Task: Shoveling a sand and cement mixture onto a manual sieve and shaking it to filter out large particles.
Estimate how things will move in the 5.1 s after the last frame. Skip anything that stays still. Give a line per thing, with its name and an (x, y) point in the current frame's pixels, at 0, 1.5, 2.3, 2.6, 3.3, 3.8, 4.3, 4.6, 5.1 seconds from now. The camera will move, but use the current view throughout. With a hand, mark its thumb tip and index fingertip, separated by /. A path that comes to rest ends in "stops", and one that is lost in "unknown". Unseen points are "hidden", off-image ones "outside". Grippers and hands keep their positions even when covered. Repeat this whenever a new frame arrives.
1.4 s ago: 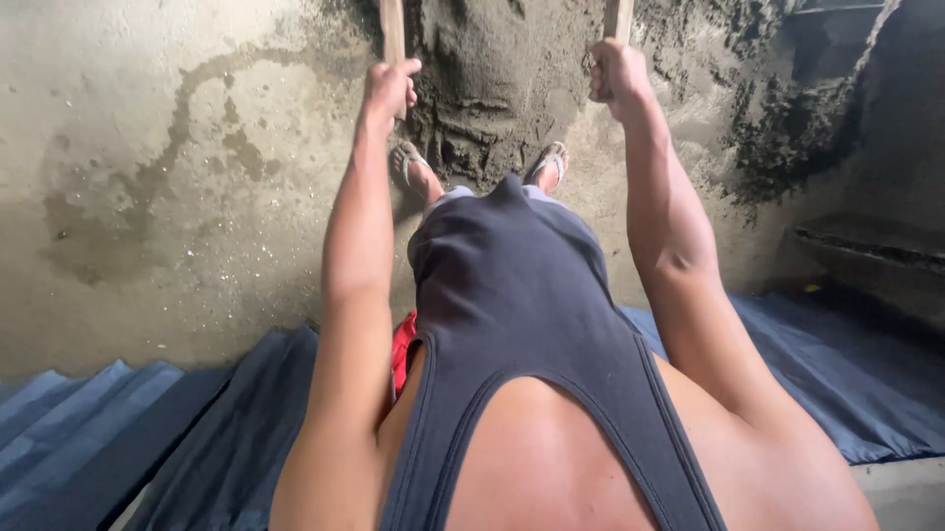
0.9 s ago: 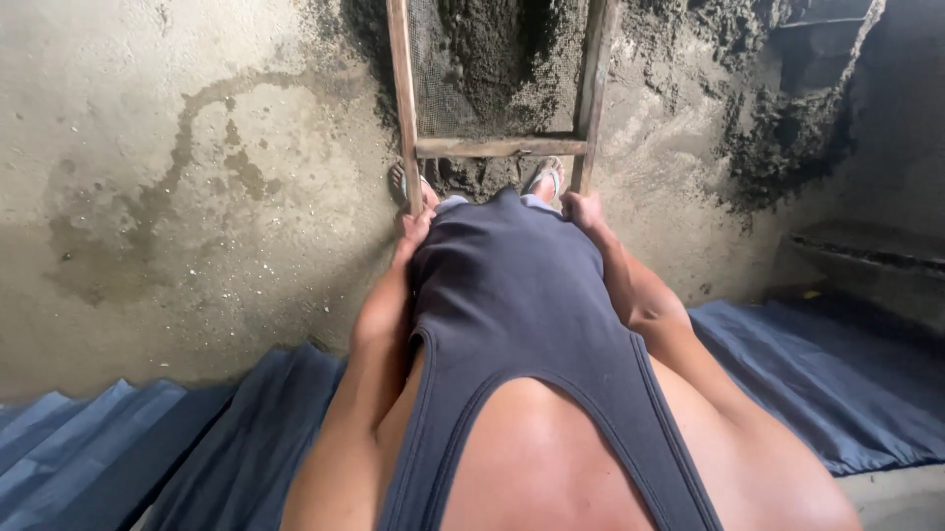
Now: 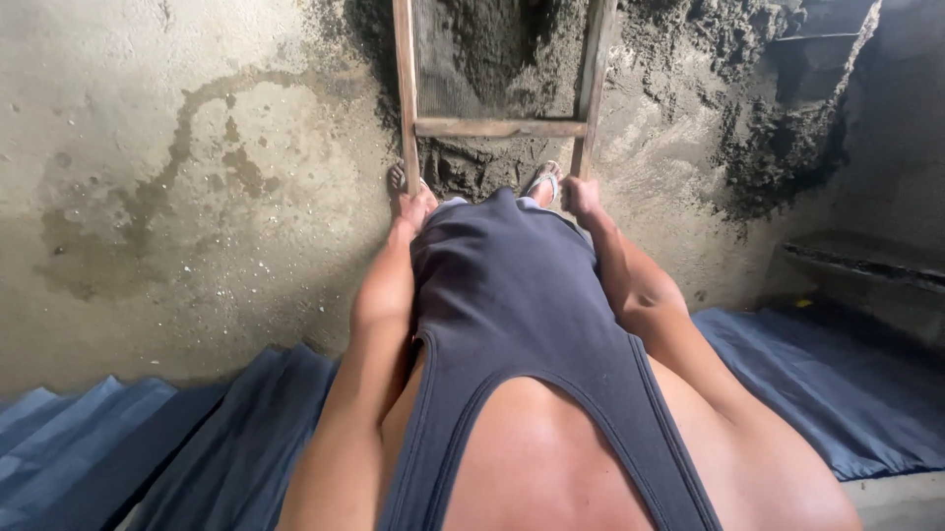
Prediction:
wooden-framed mesh sieve: (502, 62) (502, 68) (514, 64) (514, 37) (517, 61) outside (519, 23) outside (514, 46)
left hand: (438, 184)/(437, 207) (437, 186)/(438, 211) (438, 183)/(443, 202) (435, 148)/(438, 157) (444, 198)/(444, 208) (438, 98)/(433, 120) (447, 140)/(441, 159) (426, 61)/(417, 62) (444, 182)/(443, 189)
right hand: (562, 180)/(561, 191) (562, 187)/(560, 205) (569, 185)/(571, 198) (615, 110)/(586, 149) (604, 165)/(573, 190) (632, 51)/(594, 91) (618, 100)/(586, 131) (638, 13)/(603, 56) (601, 139)/(572, 169)

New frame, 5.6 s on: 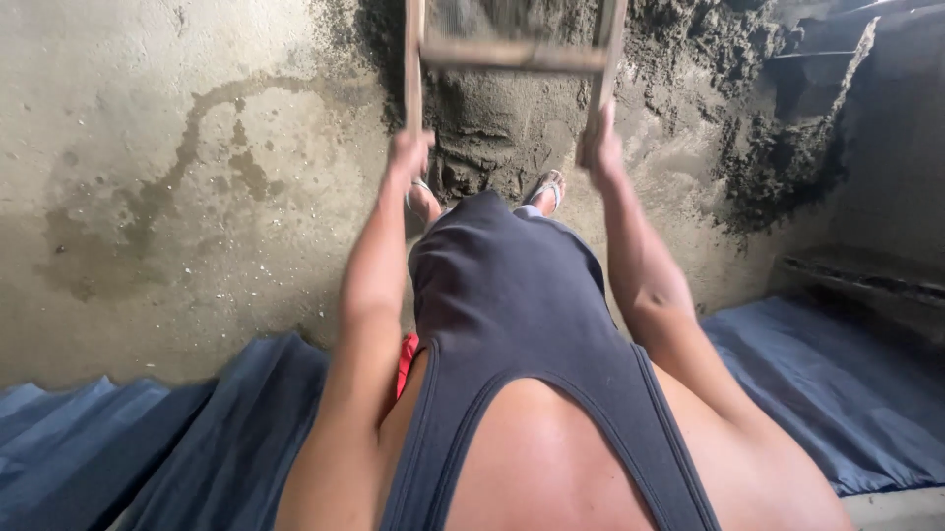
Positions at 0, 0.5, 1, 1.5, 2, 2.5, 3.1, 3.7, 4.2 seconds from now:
wooden-framed mesh sieve: (514, 27) (512, 41) (509, 43) (514, 1) (511, 55) outside (504, 57) (502, 44) (502, 30)
left hand: (435, 136)/(433, 150) (433, 142)/(432, 152) (433, 170)/(425, 182) (428, 112)/(427, 119) (442, 219)/(435, 218) (416, 84)/(418, 85) (431, 203)/(434, 208) (421, 170)/(424, 181) (426, 126)/(423, 135)
right hand: (612, 100)/(580, 135) (605, 99)/(588, 91) (589, 138)/(566, 170) (610, 62)/(585, 101) (597, 184)/(565, 207) (629, 29)/(592, 73) (591, 165)/(561, 196) (590, 132)/(567, 161) (600, 76)/(572, 116)

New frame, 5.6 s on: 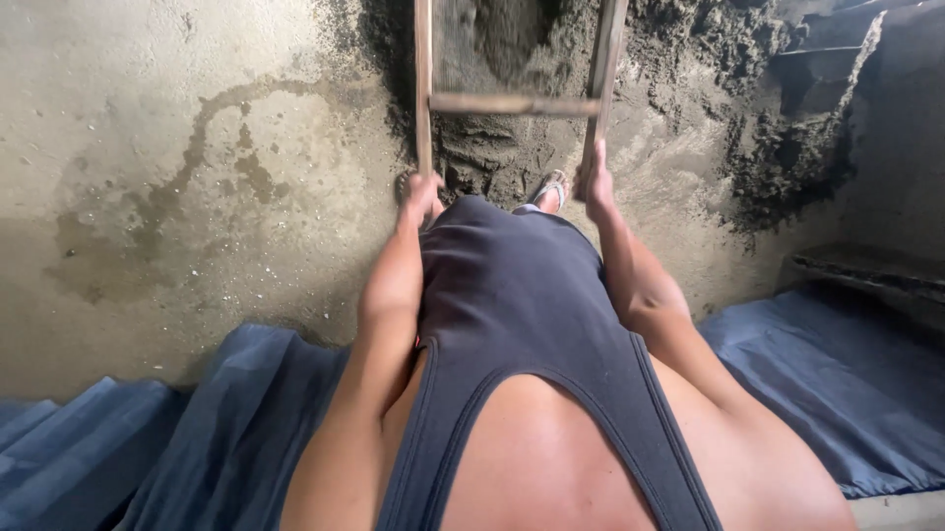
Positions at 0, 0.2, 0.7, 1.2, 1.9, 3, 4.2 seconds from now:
wooden-framed mesh sieve: (517, 50) (515, 55) (528, 2) (521, 57) (541, 61) (524, 8) (518, 19)
left hand: (439, 182)/(441, 187) (441, 204)/(439, 208) (440, 88)/(443, 90) (452, 181)/(441, 180) (460, 205)/(456, 216) (435, 105)/(437, 104) (432, 141)/(440, 151)
right hand: (601, 141)/(578, 170) (597, 157)/(570, 188) (630, 30)/(614, 70) (569, 184)/(578, 182) (583, 192)/(583, 208) (598, 88)/(593, 90) (582, 122)/(582, 142)

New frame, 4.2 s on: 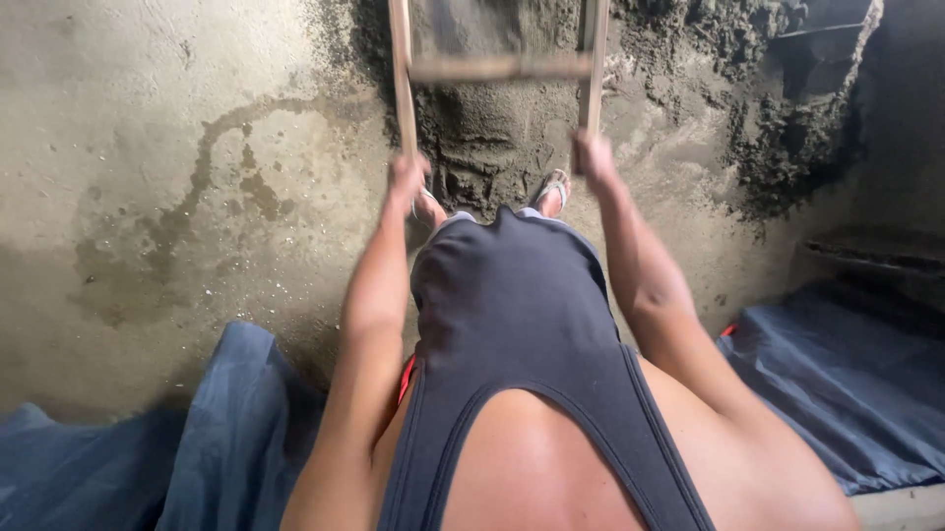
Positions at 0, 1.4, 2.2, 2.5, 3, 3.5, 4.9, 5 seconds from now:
wooden-framed mesh sieve: (499, 32) (389, 40) (503, 19) (513, 31) (503, 23) (507, 73) (397, 35) outside
left hand: (421, 159)/(430, 169) (413, 91)/(414, 98) (421, 121)/(423, 120) (437, 156)/(440, 162) (423, 123)/(425, 127) (442, 220)/(434, 222) (418, 82)/(421, 77) (423, 92)/(427, 92)
right hand: (572, 130)/(574, 149) (586, 50)/(590, 73) (579, 95)/(581, 100) (579, 132)/(586, 137) (582, 96)/(584, 99) (570, 196)/(570, 208) (598, 40)/(599, 51) (601, 53)/(601, 67)

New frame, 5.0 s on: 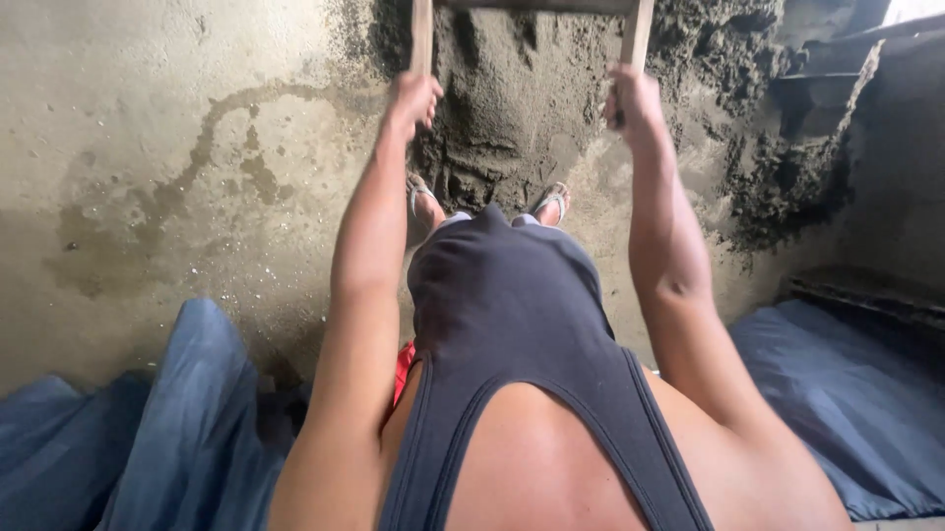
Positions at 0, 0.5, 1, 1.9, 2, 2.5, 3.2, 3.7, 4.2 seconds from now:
wooden-framed mesh sieve: (529, 4) (517, 64) (522, 42) (524, 37) (519, 64) (520, 67) (520, 71) (522, 55) (519, 30)
left hand: (434, 92)/(438, 93) (436, 200)/(437, 199) (436, 151)/(443, 163) (438, 153)/(441, 157) (437, 195)/(444, 209) (422, 8)/(438, 45) (443, 185)/(439, 193) (440, 172)/(444, 178) (438, 125)/(437, 133)
right hand: (608, 72)/(607, 86) (569, 183)/(568, 196) (581, 141)/(580, 157) (577, 144)/(582, 149) (570, 202)/(574, 204) (621, 12)/(623, 35) (570, 188)/(571, 191) (578, 169)/(576, 177) (582, 117)/(579, 126)

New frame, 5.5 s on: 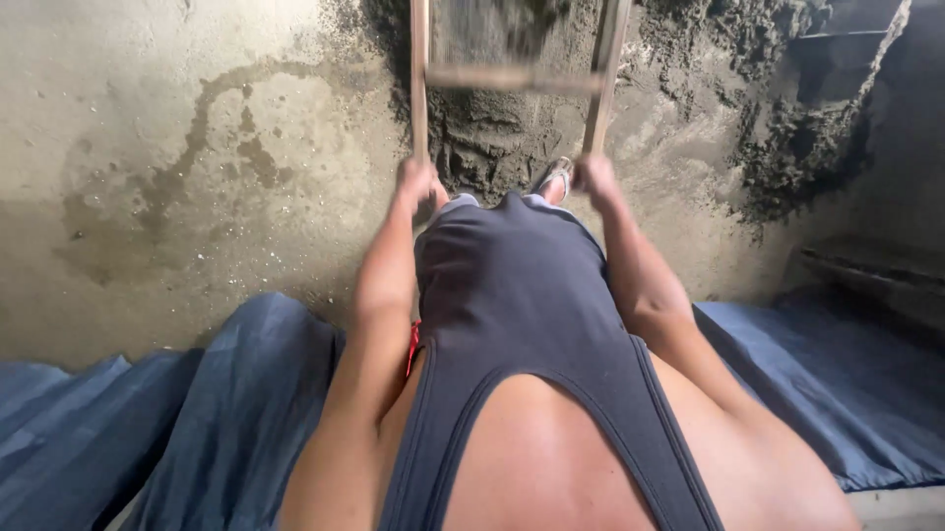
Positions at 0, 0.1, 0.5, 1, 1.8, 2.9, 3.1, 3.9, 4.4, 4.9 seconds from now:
wooden-framed mesh sieve: (515, 38) (516, 53) (410, 10) (522, 55) (520, 52) (523, 67) (416, 44) (523, 28) (517, 74) hidden
left hand: (433, 167)/(436, 172) (440, 204)/(431, 204) (417, 68)/(429, 87) (445, 197)/(425, 196) (440, 174)/(449, 191) (440, 208)/(436, 207) (429, 86)/(437, 107) (440, 144)/(438, 144) (439, 215)/(435, 213) (407, 62)/(419, 72)
right hand: (575, 164)/(569, 176) (565, 195)/(564, 195) (604, 50)/(603, 63) (569, 192)/(573, 189) (580, 182)/(581, 181) (567, 193)/(572, 191) (616, 68)/(610, 86) (590, 122)/(587, 140) (571, 203)/(570, 204) (626, 40)/(613, 60)

